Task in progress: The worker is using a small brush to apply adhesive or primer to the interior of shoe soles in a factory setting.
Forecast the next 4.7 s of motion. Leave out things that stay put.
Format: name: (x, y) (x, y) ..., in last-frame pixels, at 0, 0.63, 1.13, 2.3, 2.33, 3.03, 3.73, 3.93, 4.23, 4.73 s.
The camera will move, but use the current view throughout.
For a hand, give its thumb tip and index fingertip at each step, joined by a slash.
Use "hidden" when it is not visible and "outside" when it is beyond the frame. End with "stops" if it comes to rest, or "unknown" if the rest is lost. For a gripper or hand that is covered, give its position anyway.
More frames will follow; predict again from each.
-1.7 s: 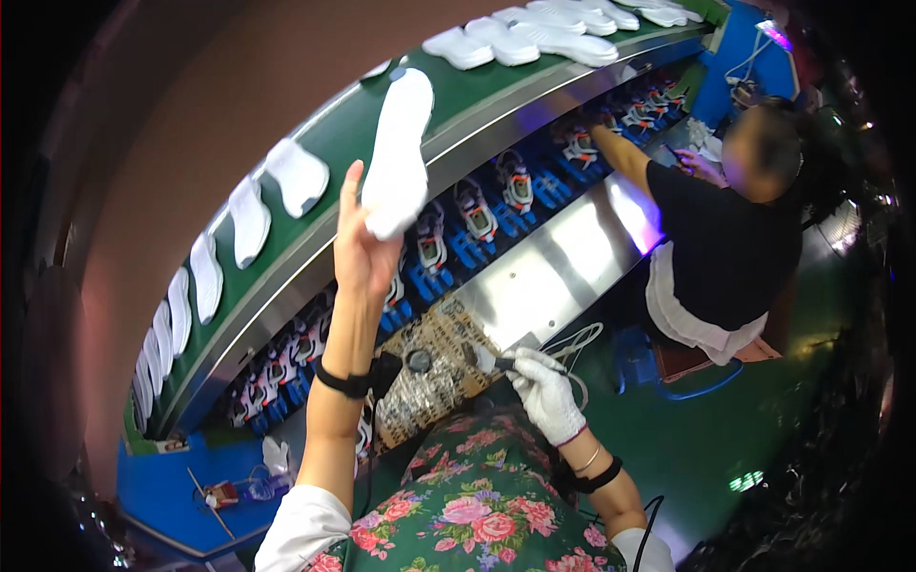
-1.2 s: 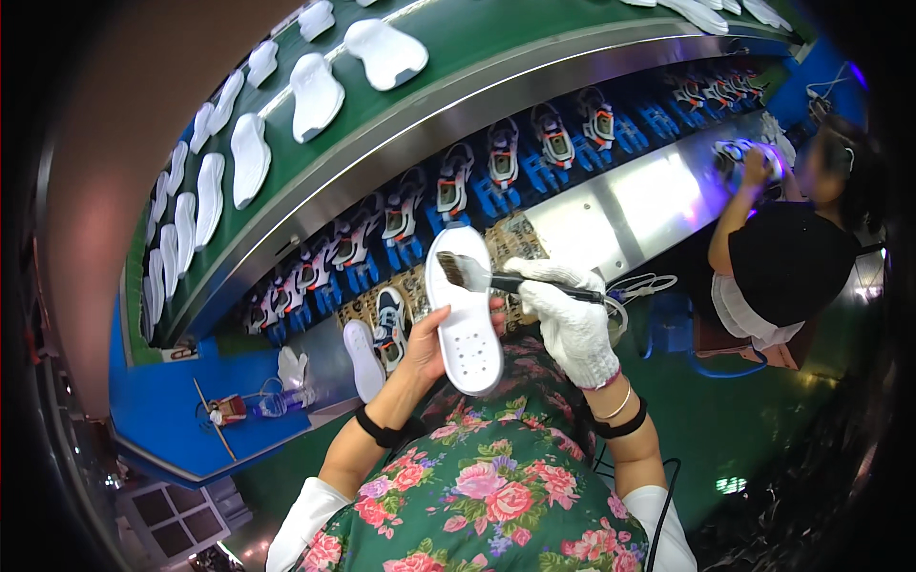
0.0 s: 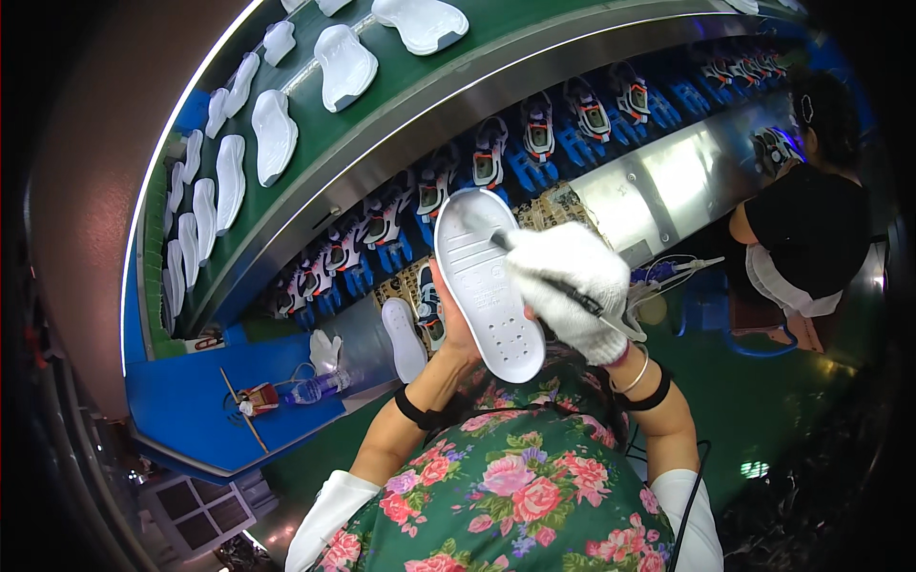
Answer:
small black-handled brush: (512, 246) (506, 303) (491, 310) (532, 279) (538, 266) (546, 271) (538, 267) (545, 242) (550, 242) (530, 305)
white shoe sole: (488, 286) (471, 261) (458, 234) (497, 256) (498, 258) (519, 251) (523, 265) (524, 251) (510, 231) (499, 211)
left hand: (428, 261)/(505, 237) (411, 244)/(496, 230) (396, 225)/(486, 219) (464, 222)/(518, 230) (474, 227)/(522, 232) (478, 262)/(533, 242) (489, 267)/(546, 257) (482, 254)/(544, 241) (469, 234)/(537, 212) (464, 218)/(548, 197)
right hand: (524, 280)/(518, 258) (516, 327)/(504, 311) (511, 349)/(496, 337) (554, 293)/(551, 277) (559, 284)/(556, 268) (566, 297)/(563, 280) (563, 297)/(555, 277) (566, 296)/(558, 273) (569, 293)/(564, 268) (557, 323)/(552, 310)

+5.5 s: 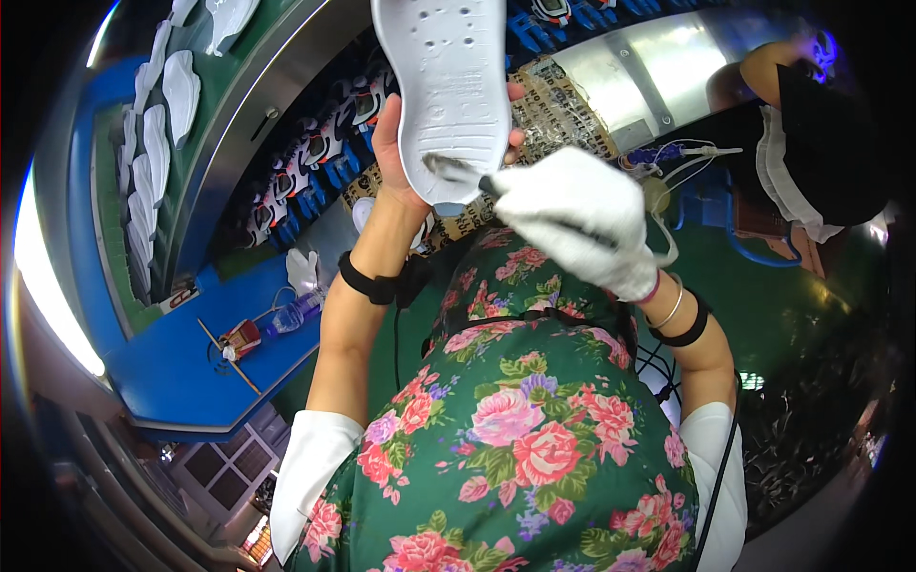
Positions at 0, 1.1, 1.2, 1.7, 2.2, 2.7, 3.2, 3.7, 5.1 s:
small black-handled brush: (490, 184) (514, 174) (514, 211) (622, 39) (531, 211) (641, 169) (628, 154) (654, 154) (476, 109)
white shoe sole: (449, 83) (503, 78) (504, 78) (548, 108) (541, 72) (497, 9) outside stops
left hand: (372, 95)/(484, 61) (429, 55)/(538, 60) (440, 53)/(540, 54) (500, 76)/(568, 87) (479, 47)/(560, 60) (396, 9)/outside outside unknown
right hand: (518, 218)/(513, 206) (542, 195)/(535, 180) (546, 199)/(536, 184) (637, 64)/(635, 41) (567, 228)/(561, 210) (668, 174)/(673, 155) (650, 166)/(650, 148) (674, 165)/(676, 151) (519, 163)/(493, 131)

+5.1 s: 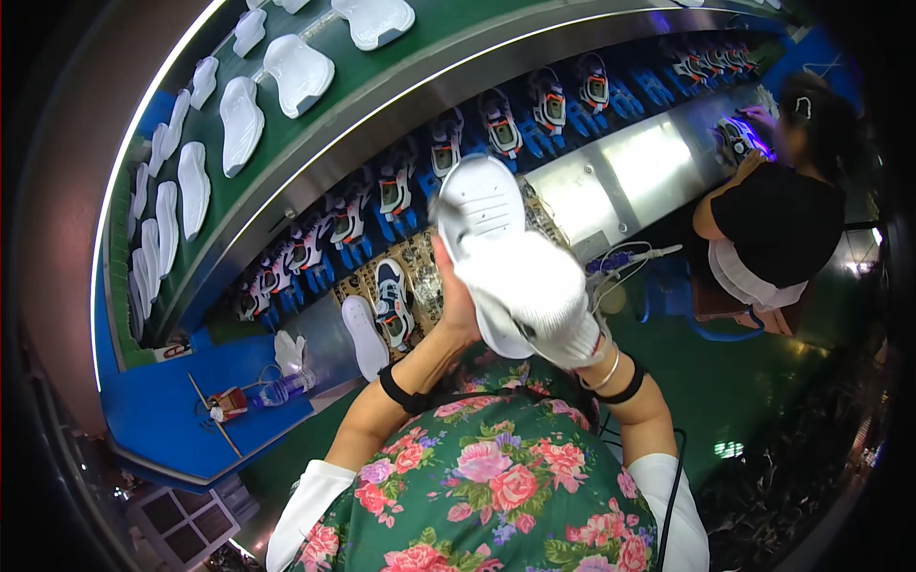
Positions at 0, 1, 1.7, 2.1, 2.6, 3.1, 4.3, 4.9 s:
small black-handled brush: (465, 246) (465, 292) (459, 337) (462, 330) (522, 245) (528, 261) (543, 232) (516, 247)
white shoe sole: (487, 250) (449, 234) (437, 222) (464, 228) (479, 239) (501, 246) (496, 212) (487, 186)
left hand: (422, 239)/(500, 216) (390, 228)/(480, 218) (365, 206)/(460, 193) (398, 190)/(498, 205) (451, 206)/(511, 220) (442, 236)/(491, 228) (459, 209)/(525, 201) (443, 186)/(526, 177)
right hand: (492, 285)/(477, 263) (487, 330)/(472, 315) (485, 350)/(474, 336) (491, 359)/(480, 346) (545, 261)/(543, 246) (544, 291)/(542, 274) (556, 252)/(553, 230) (527, 289)/(520, 273)

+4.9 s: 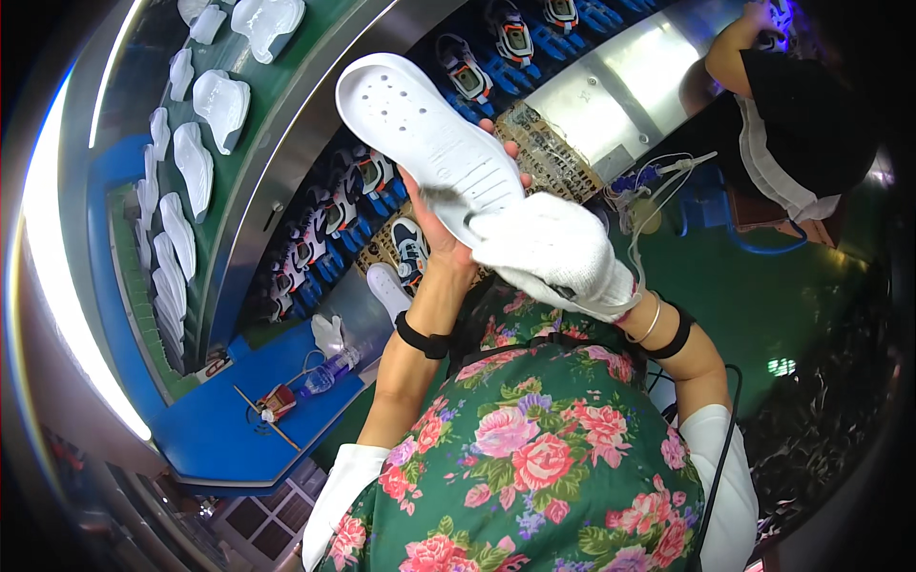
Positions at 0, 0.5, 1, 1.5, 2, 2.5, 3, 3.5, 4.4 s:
small black-handled brush: (472, 217) (496, 217) (489, 277) (506, 246) (541, 203) (526, 218) (639, 188) (613, 187) (630, 171)
white shoe sole: (434, 150) (441, 138) (463, 143) (508, 144) (525, 148) (518, 140) (456, 87) outside outside
left hand: (391, 161)/(484, 122) (382, 164)/(477, 118) (383, 154)/(490, 116) (447, 133)/(521, 133) (464, 138)/(522, 132) (461, 131)/(526, 119) (360, 94)/(477, 49) (314, 3)/outside outside
right hand: (497, 261)/(479, 249) (523, 249)/(516, 235) (526, 301)/(517, 293) (538, 275)/(525, 264) (569, 209)/(560, 192) (555, 250)/(541, 237) (664, 191)/(662, 172) (633, 189)/(632, 175) (648, 176)/(645, 162)

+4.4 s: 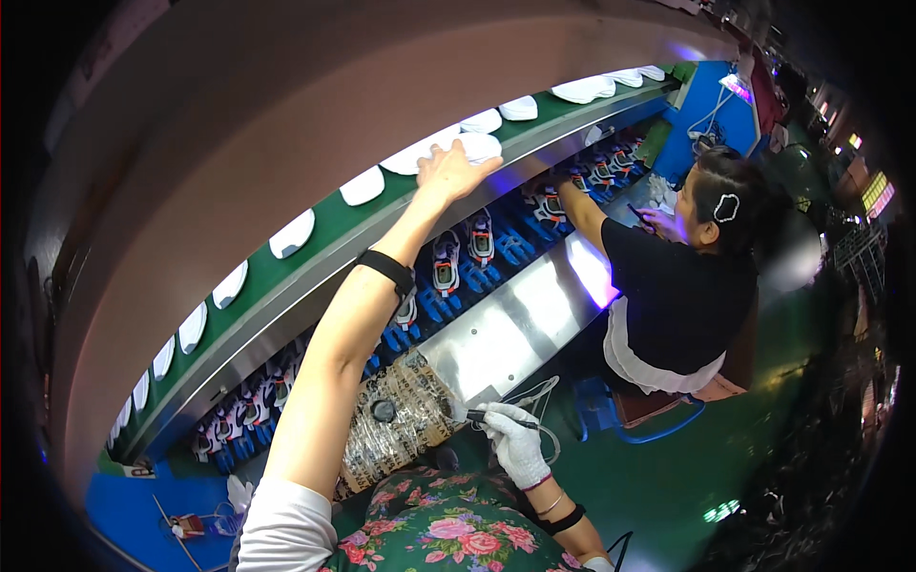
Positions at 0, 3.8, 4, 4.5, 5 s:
small black-handled brush: (477, 416) hidden hidden (490, 343) (472, 352)
white shoe sole: (441, 150) (470, 121) stops
white shoe sole: (584, 89) (557, 87) (556, 91) (560, 86) (525, 102)
left hand: (499, 166)/(456, 143) (581, 96)/(585, 87) (584, 100)/(584, 88) (598, 99)/(593, 70) (478, 141)/(447, 95)

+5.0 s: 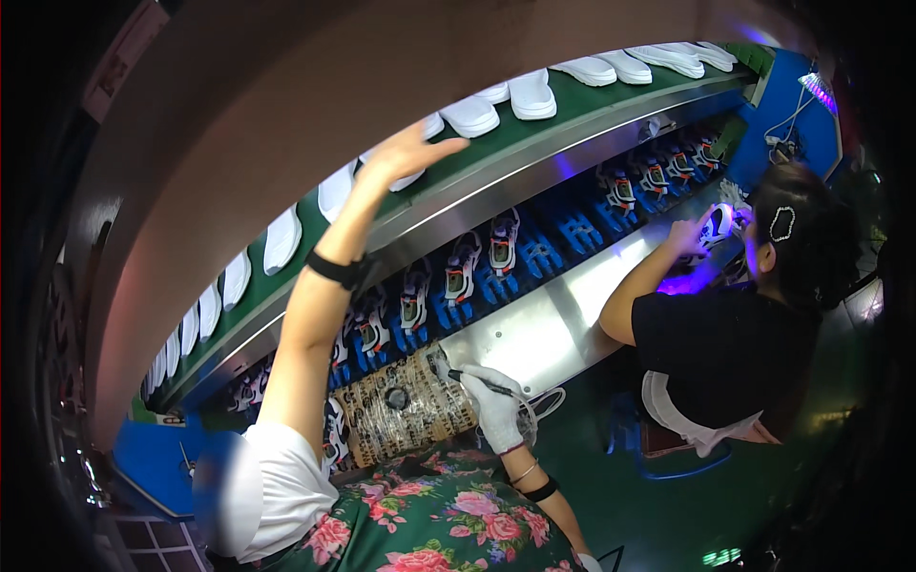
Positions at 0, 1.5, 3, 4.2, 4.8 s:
small black-handled brush: (458, 375) (453, 396) (315, 419) (302, 405) (309, 431)
white shoe sole: (405, 172) (490, 111) (338, 428) (338, 415) (324, 405)
left hand: (470, 146)/(440, 91) (520, 137)/(497, 103) (301, 413)/(346, 406) (296, 403)/(346, 383) (289, 393)/(343, 388)
right hand: (467, 380)/(467, 371) (458, 401)/(458, 392) (329, 431)/(327, 414) (316, 437)/(302, 424) (324, 460)/(311, 449)

